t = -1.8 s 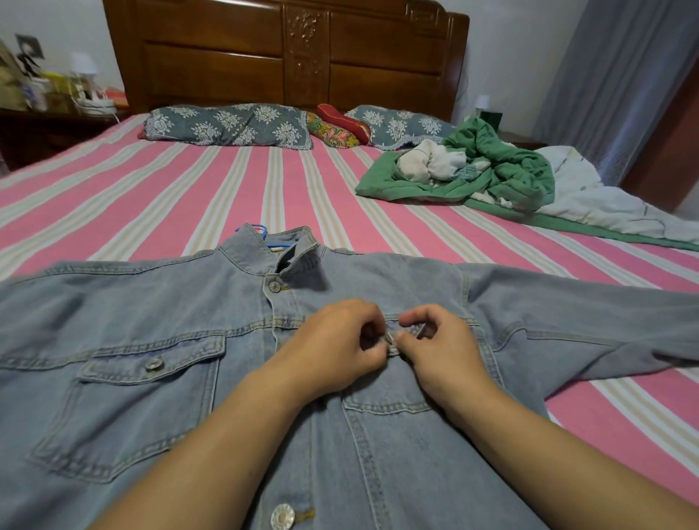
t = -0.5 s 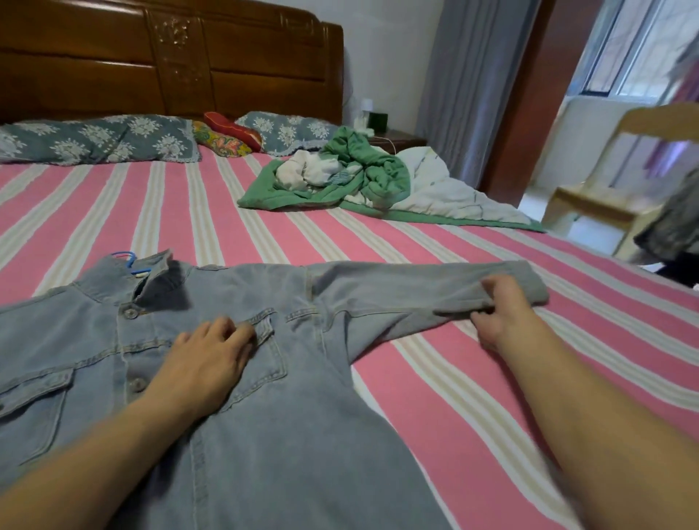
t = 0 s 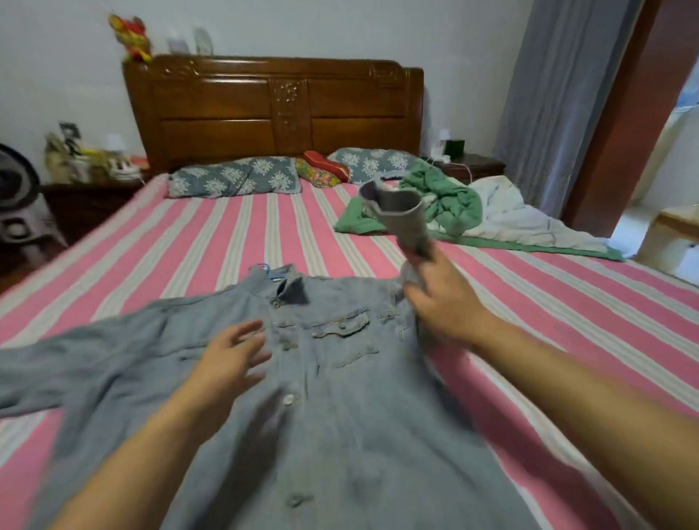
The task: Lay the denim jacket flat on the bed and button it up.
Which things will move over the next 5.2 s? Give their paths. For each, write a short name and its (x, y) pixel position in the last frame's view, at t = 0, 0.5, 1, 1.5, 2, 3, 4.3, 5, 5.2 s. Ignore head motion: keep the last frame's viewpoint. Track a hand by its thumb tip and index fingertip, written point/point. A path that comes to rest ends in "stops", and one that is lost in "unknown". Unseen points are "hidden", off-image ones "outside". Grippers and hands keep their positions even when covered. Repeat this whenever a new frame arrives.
light blue denim jacket: (306, 393) (199, 515) (198, 504) (163, 524) (114, 372) (238, 477) (221, 501) (189, 517) (192, 511)
left hand: (261, 334)/(265, 323) outside outside outside outside (181, 526)/(195, 507) outside outside outside
right hand: (406, 279)/(396, 249) (202, 521)/outside outside (70, 525)/outside outside (399, 427)/(397, 433) (216, 480)/(212, 487) outside outside

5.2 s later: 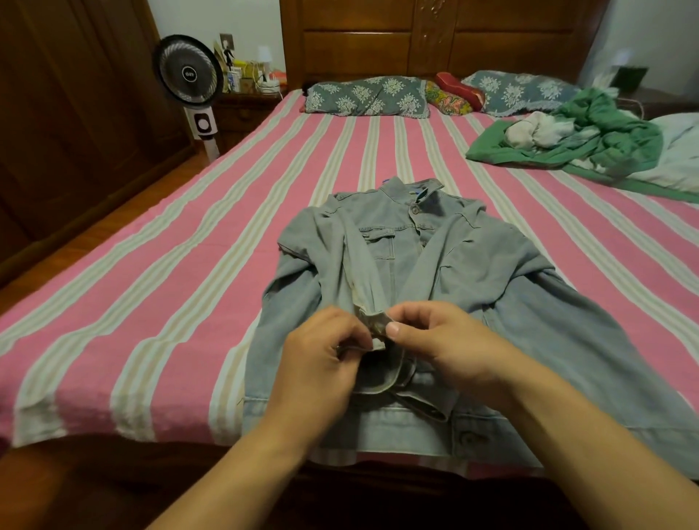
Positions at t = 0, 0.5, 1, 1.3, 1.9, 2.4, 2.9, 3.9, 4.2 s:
light blue denim jacket: (415, 301) (419, 300) (415, 298) (407, 299) (409, 304) (402, 302) stops
left hand: (353, 346)/(365, 346) (376, 335)/(363, 355) (380, 380)/(370, 398) (382, 397)/(359, 344) (349, 336)/(346, 323) (344, 341)/(347, 336) (353, 355)/(343, 344) (334, 343)/(319, 332) (340, 347)/(323, 332)
right hand: (384, 329)/(374, 336) (379, 342)/(368, 337) (367, 327)/(370, 325) (375, 326)/(378, 327) (373, 326)/(373, 330) (356, 346)/(353, 338) (357, 351)/(347, 345) (346, 342)/(346, 336) (345, 345)/(347, 341)

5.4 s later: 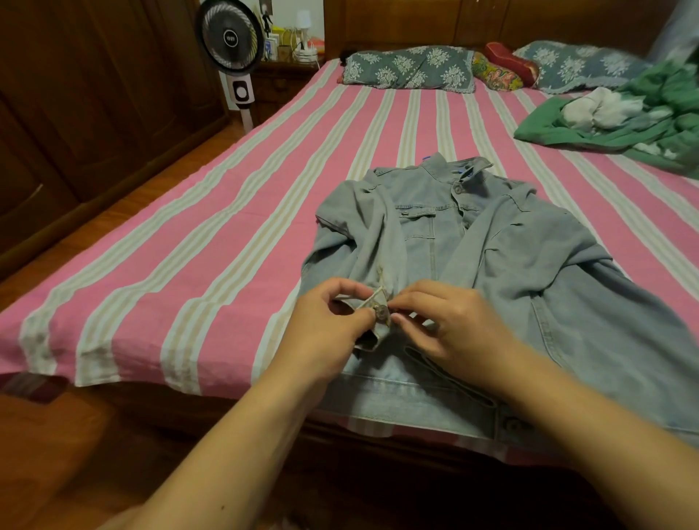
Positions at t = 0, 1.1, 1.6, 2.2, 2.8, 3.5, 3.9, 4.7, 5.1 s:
light blue denim jacket: (453, 284) (448, 284) (436, 258) (500, 241) (498, 340) (485, 336) (485, 335) (490, 342) (487, 337)
bright blue hanger: hidden hidden (452, 169) (504, 99) (461, 275) (486, 222) (469, 220) (457, 239) (450, 213)
left hand: (376, 314)/(373, 299) (417, 218)/(417, 221) (391, 217)/(391, 204) (514, 168)/(459, 124) (417, 272)/(429, 273) (408, 228)/(430, 233) (408, 225)/(424, 231) (417, 259)/(418, 246) (406, 220)/(416, 222)
right hand: (394, 314)/(387, 306) (525, 213)/(505, 215) (473, 181)/(479, 184) (578, 152)/(573, 150) (568, 300)/(577, 300) (582, 266)/(577, 259) (570, 254)/(558, 250) (565, 260)/(559, 258) (572, 267)/(567, 264)

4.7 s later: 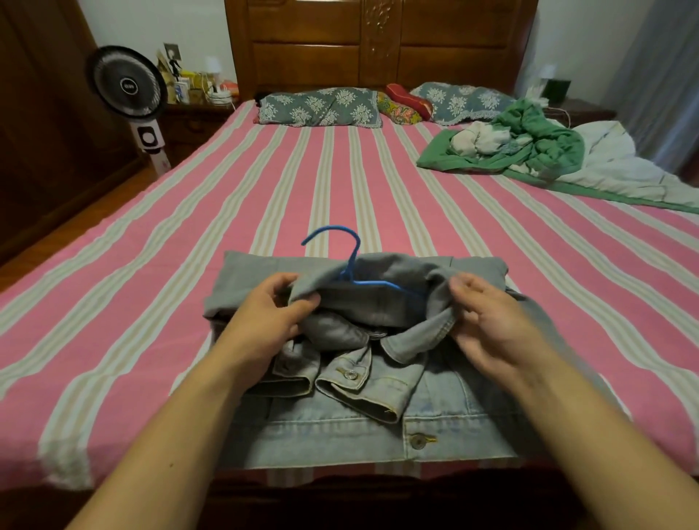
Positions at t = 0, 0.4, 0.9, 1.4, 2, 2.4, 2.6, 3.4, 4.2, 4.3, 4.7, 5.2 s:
light blue denim jacket: (388, 366) (385, 361) (387, 363) (385, 363) (381, 362) (359, 310) (364, 298) hidden hidden hidden hidden hidden
bright blue hanger: (349, 273) (342, 250) (347, 249) (353, 247) (356, 245) (366, 190) (356, 186) hidden hidden hidden hidden hidden
left hand: (317, 296)/(317, 284) (303, 260)/(313, 261) (309, 253)/(317, 258) (310, 253)/(322, 256) (308, 266)/(311, 243) (279, 207)/(286, 201) (339, 216)/(337, 201) unknown
right hand: (439, 281)/(437, 278) (449, 285)/(443, 284) (434, 310)/(426, 298) (424, 317)/(422, 300) (397, 277)/(408, 241) (391, 211)/(391, 206) (387, 209)/(380, 205) unknown

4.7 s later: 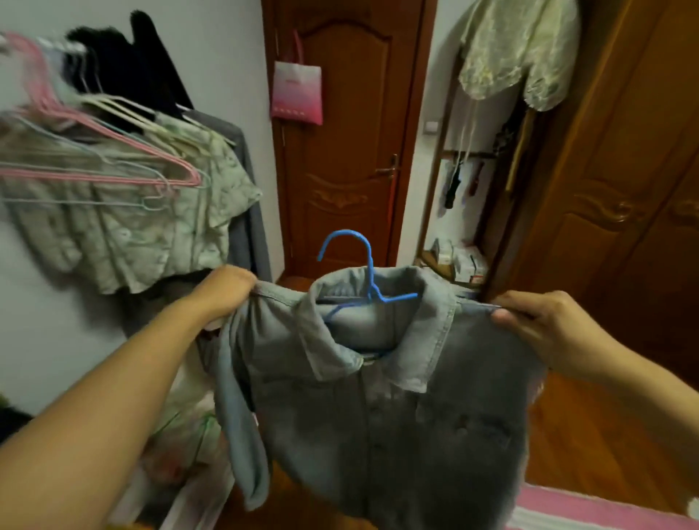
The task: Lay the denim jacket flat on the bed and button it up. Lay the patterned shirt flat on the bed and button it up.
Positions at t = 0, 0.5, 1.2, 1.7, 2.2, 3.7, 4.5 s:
light blue denim jacket: (377, 410) (381, 362) (255, 305) (50, 250) outside outside hidden
bright blue hanger: (372, 290) (377, 253) (196, 185) outside outside outside hidden
pale blue wire hanger: (76, 169) (76, 169) (76, 169) (76, 169) (76, 169) (93, 157) outside
left hand: (251, 282)/(261, 288) (319, 265)/(300, 285) (101, 230)/(62, 213) outside outside (67, 193)/(72, 190) outside
right hand: (492, 303)/(487, 313) (444, 262)/(455, 285) (250, 239)/(240, 250) outside outside (176, 187)/(184, 204) outside

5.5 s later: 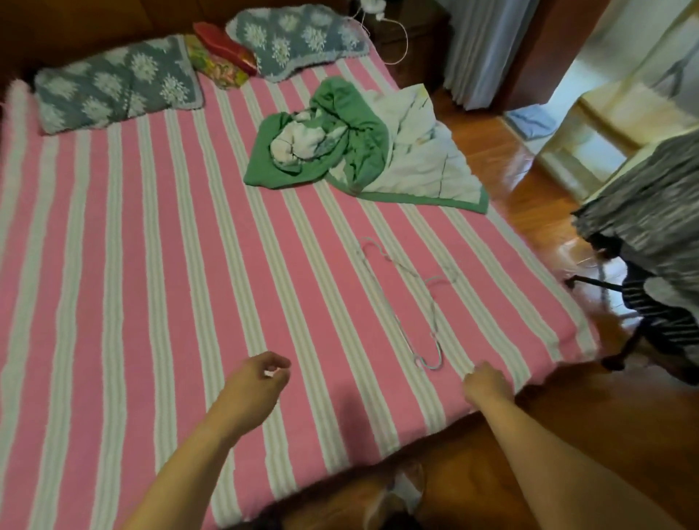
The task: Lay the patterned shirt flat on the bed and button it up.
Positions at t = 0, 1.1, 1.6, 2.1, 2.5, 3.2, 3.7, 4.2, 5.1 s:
gray patterned shirt: (655, 202) (655, 202) (655, 202) outside outside outside outside (632, 169) (220, 238)
left hand: (284, 363)/(292, 359) outside outside outside outside outside outside outside unknown
right hand: (472, 374)/(477, 373) outside outside outside outside outside outside outside unknown

